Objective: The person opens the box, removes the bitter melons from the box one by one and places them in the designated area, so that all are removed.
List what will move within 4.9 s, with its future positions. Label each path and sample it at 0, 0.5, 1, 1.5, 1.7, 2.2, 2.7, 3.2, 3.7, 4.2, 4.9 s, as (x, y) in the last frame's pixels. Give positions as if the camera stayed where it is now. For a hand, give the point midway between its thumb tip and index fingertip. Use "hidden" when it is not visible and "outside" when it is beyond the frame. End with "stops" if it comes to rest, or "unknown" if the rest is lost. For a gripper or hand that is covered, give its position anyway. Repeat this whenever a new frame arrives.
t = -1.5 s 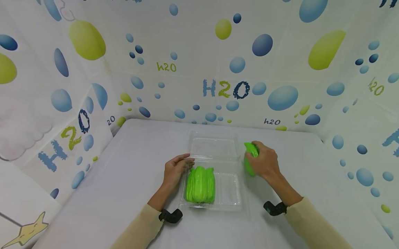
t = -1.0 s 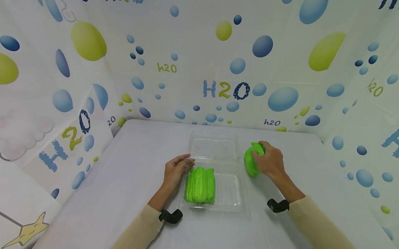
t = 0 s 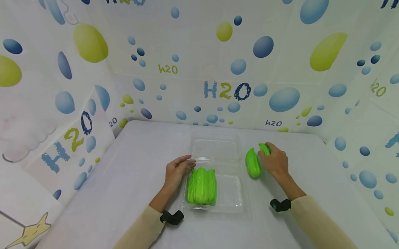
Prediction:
green bitter melon: (266, 154) (264, 160) (264, 162) (264, 162) (264, 163) stops
right hand: (259, 147) (258, 150) (259, 150) (259, 151) (260, 151) (261, 149) (249, 144) (233, 146) (222, 152) (208, 155) (194, 167)

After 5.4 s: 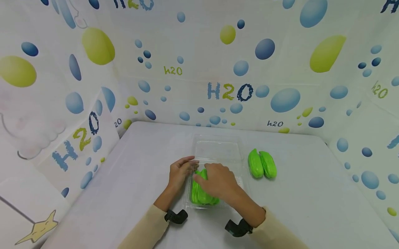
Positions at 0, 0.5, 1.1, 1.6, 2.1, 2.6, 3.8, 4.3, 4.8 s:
green bitter melon: (204, 187) hidden hidden (206, 182) (211, 177) (213, 176) (225, 163) (234, 161) (241, 159)
right hand: (195, 172) (192, 178) (193, 185) (200, 180) (204, 173) (208, 170) (219, 156) (226, 154) (232, 153)

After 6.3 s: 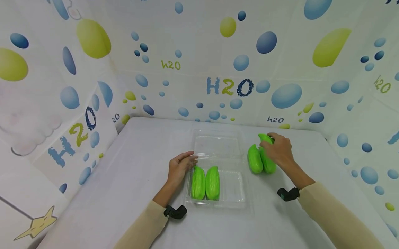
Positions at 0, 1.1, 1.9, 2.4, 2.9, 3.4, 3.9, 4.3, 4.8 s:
green bitter melon: (269, 144) (281, 147) (278, 156) (278, 159) stops
right hand: (261, 138) (272, 141) (271, 146) (272, 147) (273, 146) (270, 142) (254, 140) (244, 144) (234, 157)

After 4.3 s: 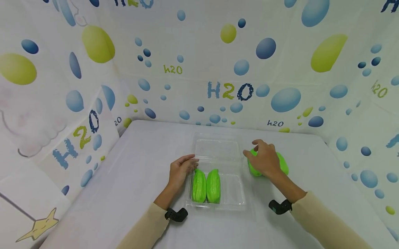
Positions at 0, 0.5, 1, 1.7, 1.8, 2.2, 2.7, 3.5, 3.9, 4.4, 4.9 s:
green bitter melon: (213, 187) (213, 187) (213, 187) (213, 187) (213, 187) (212, 186) (212, 186) (219, 177) (223, 176) (224, 177) (229, 171)
right hand: (244, 147) (234, 160) (222, 171) (213, 180) (212, 180) (208, 179) (205, 178) (208, 168) (213, 164) (214, 165) (219, 160)

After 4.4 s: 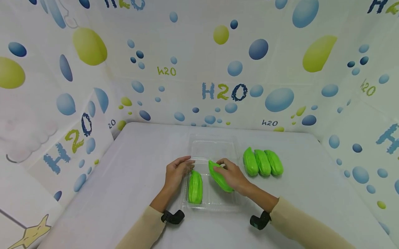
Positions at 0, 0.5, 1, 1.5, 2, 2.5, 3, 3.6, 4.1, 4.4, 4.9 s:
green bitter melon: (220, 177) (225, 171) (232, 163) (245, 156) (261, 148) (272, 142) (283, 141) (286, 149) (285, 158) (284, 160) (284, 161)
right hand: (209, 166) (215, 161) (223, 155) (237, 147) (253, 141) (265, 136) (277, 136) (280, 143) (279, 149) (281, 150) (281, 152)

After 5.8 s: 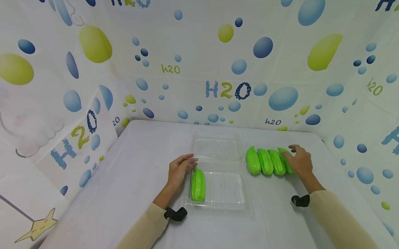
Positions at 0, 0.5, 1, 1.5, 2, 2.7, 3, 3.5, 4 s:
right hand: (281, 150) (275, 147) (258, 147) (243, 149) (231, 152) (210, 164) (204, 169) (193, 175) (188, 180)

